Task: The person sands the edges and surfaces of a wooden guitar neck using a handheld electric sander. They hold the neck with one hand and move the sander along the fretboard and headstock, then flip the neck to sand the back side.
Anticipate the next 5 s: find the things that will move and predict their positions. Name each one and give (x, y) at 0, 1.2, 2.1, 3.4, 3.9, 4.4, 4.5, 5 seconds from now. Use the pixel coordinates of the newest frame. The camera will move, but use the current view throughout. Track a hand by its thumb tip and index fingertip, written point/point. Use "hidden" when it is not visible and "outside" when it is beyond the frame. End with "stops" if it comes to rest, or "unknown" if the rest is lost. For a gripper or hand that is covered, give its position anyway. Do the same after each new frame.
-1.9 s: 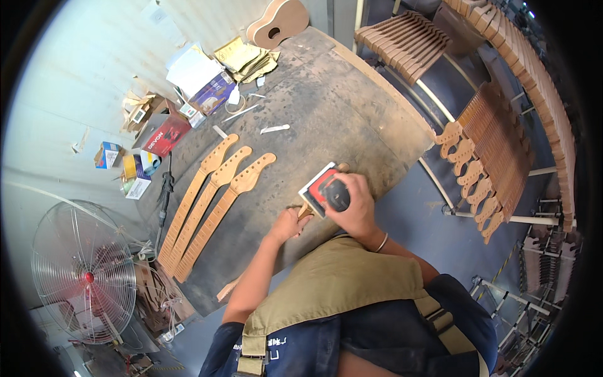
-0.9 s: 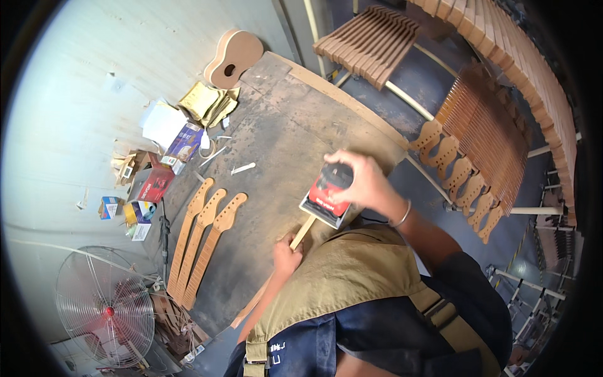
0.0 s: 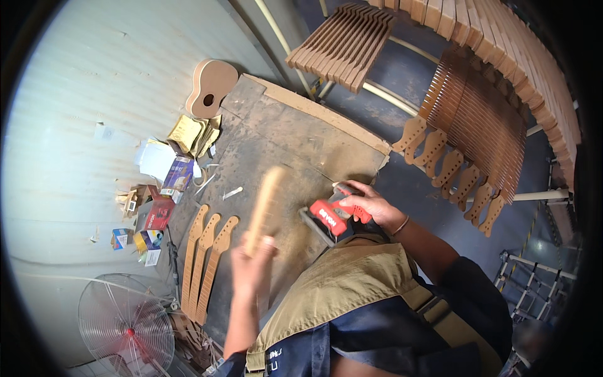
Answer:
red and black electric sander: (334, 217) (311, 269) (302, 280) (316, 301) (309, 263) (281, 247) (281, 251) (304, 281)
wooden guitar neck: (263, 209) (281, 225) (282, 220) (286, 223) (288, 228) (280, 206) (282, 205) (289, 228)
left hand: (264, 237)/(267, 244) (286, 244)/(293, 243) (288, 240)/(299, 239) (291, 242)/(297, 242) (294, 252)/(303, 253) (290, 253)/(303, 254) (291, 251)/(304, 253) (287, 248)/(306, 249)
right hand: (344, 200)/(336, 187) (325, 279)/(339, 266) (310, 291)/(332, 277) (328, 313)/(346, 297) (321, 270)/(337, 251) (288, 251)/(300, 228) (290, 255)/(302, 232) (313, 292)/(332, 276)

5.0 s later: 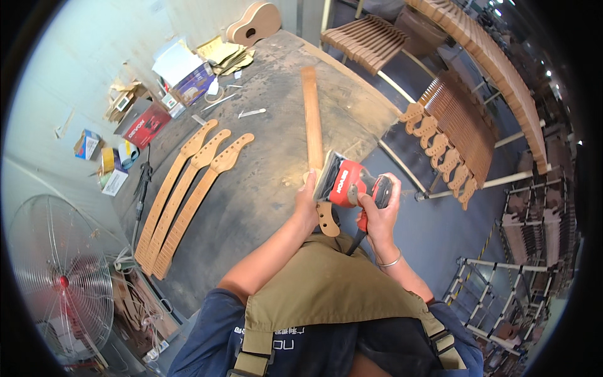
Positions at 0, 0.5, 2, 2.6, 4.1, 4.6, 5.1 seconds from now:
red and black electric sander: (348, 184) (352, 210) (313, 208) (277, 210) (298, 225) (302, 222) (321, 186)
wooden guitar neck: (316, 149) (314, 146) (285, 195) (289, 179) (287, 188) (287, 191) (282, 199)
left hand: (310, 169)/(326, 176) (307, 162)/(330, 174) (283, 257)/(270, 231) (273, 251)/(268, 242) (262, 247)/(266, 249) (265, 248)/(267, 250) (264, 254)/(284, 245)
right hand: (360, 194)/(379, 176) (367, 217)/(382, 195) (327, 215)/(331, 179) (283, 224)/(278, 191) (302, 244)/(301, 211) (305, 239)/(307, 207) (322, 197)/(333, 169)

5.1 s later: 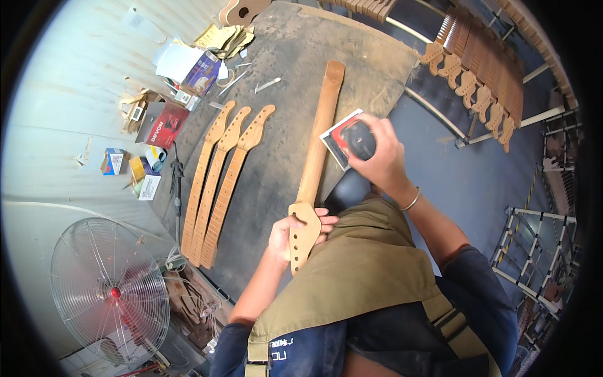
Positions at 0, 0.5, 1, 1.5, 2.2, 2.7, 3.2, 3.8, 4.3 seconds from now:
red and black electric sander: (351, 139) (358, 152) (361, 153) (373, 165) (378, 148) (381, 148) (374, 146) (374, 145) (380, 143)
wooden guitar neck: (314, 162) (341, 116) (346, 115) (348, 130) (350, 126) stops
left hand: (304, 223)/(325, 210) (345, 195)/(329, 187) (350, 193)/(333, 183) (356, 190)/(338, 181) (360, 188)/(344, 182) (363, 186)/(347, 179) (364, 186)/(347, 179) (362, 185)/(346, 179) (363, 181)/(347, 177)
right hand: (355, 152)/(360, 120) (375, 156)/(388, 137) (377, 161)/(393, 141) (390, 172)/(409, 154) (397, 151)/(404, 139) (400, 148)/(408, 135) (392, 149)/(401, 127) (394, 145)/(398, 128) (401, 146)/(403, 138)

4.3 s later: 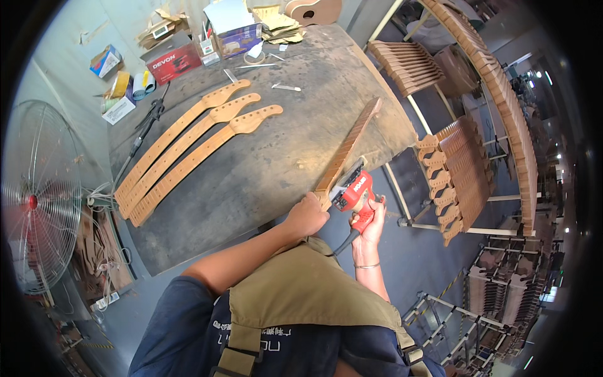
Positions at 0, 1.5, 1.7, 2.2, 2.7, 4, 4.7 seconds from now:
red and black electric sander: (356, 191) (365, 204) (374, 205) (369, 195) (364, 199) (360, 197) (320, 185)
wooden guitar neck: (337, 163) (342, 166) (346, 168) (346, 166) (344, 166) (340, 167) (313, 167)
left hand: (325, 215)/(311, 205) (331, 221)/(317, 207) (335, 224)/(320, 208) (335, 224)/(322, 206) (334, 222)/(318, 207) (326, 221)/(311, 207) (271, 228)/(282, 221)
right hand: (373, 202)/(376, 196) (381, 214)/(394, 201) (385, 219)/(404, 207) (377, 211)/(398, 198) (380, 207)/(390, 199) (376, 207)/(386, 198) (324, 201)/(340, 171)

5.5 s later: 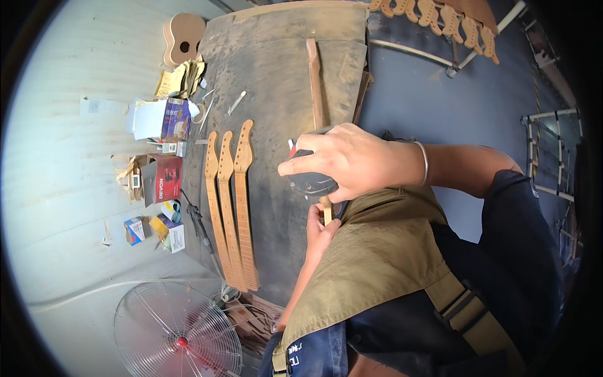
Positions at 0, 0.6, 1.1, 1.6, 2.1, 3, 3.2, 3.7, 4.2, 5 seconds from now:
red and black electric sander: (311, 168) (311, 153) (324, 79) (385, 66) (386, 58) (363, 144) (341, 122) (353, 131) (363, 140) (338, 121)
wooden guitar neck: (319, 121) (310, 150) (287, 163) (222, 122) (292, 87) (350, 119) (361, 133) (348, 119) (350, 126) (357, 149)
left hand: (336, 220)/(329, 205) (322, 222)/(324, 207) (272, 251)/(275, 200) (235, 91)/(224, 96) (345, 128)/(344, 139) (390, 177)/(388, 181) (391, 177)/(387, 182) (391, 178)/(389, 184) (391, 179)/(387, 184) (392, 175)/(392, 183)
right hand: (327, 192)/(291, 169) (320, 180)/(294, 150) (337, 94)/(317, 62) (397, 70)/(395, 38) (394, 61)/(377, 32) (385, 157)/(354, 152) (363, 140)/(332, 125) (374, 152)/(342, 139) (379, 158)/(350, 144) (356, 138)/(329, 121)

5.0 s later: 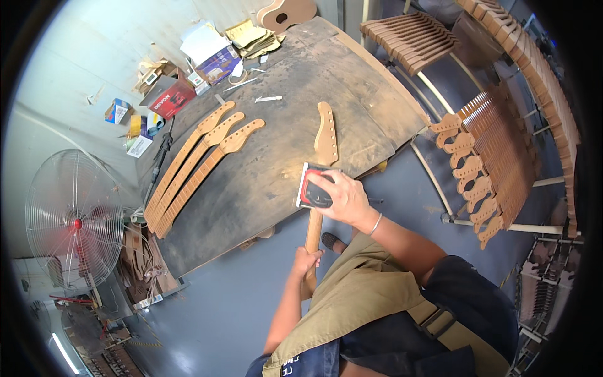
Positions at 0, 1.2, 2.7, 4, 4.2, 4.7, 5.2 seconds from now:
red and black electric sander: (316, 188) (316, 218) (309, 198) (312, 186) (316, 230) (312, 252) (313, 246)
wooden guitar neck: (317, 212) (317, 191) (315, 197) (320, 215) (320, 204) stops
left hand: (324, 252)/(319, 257) (323, 261)/(320, 259) (322, 268)/(319, 263) (330, 258)/(325, 259) (330, 258)/(326, 259) (327, 273)/(327, 274) (323, 267)/(316, 268)
right hand: (317, 209)/(309, 183) (323, 237)/(308, 214) (322, 218)/(307, 192) (316, 207)/(303, 184) (321, 249)/(306, 228) (314, 267)/(300, 247) (316, 262)/(296, 240)

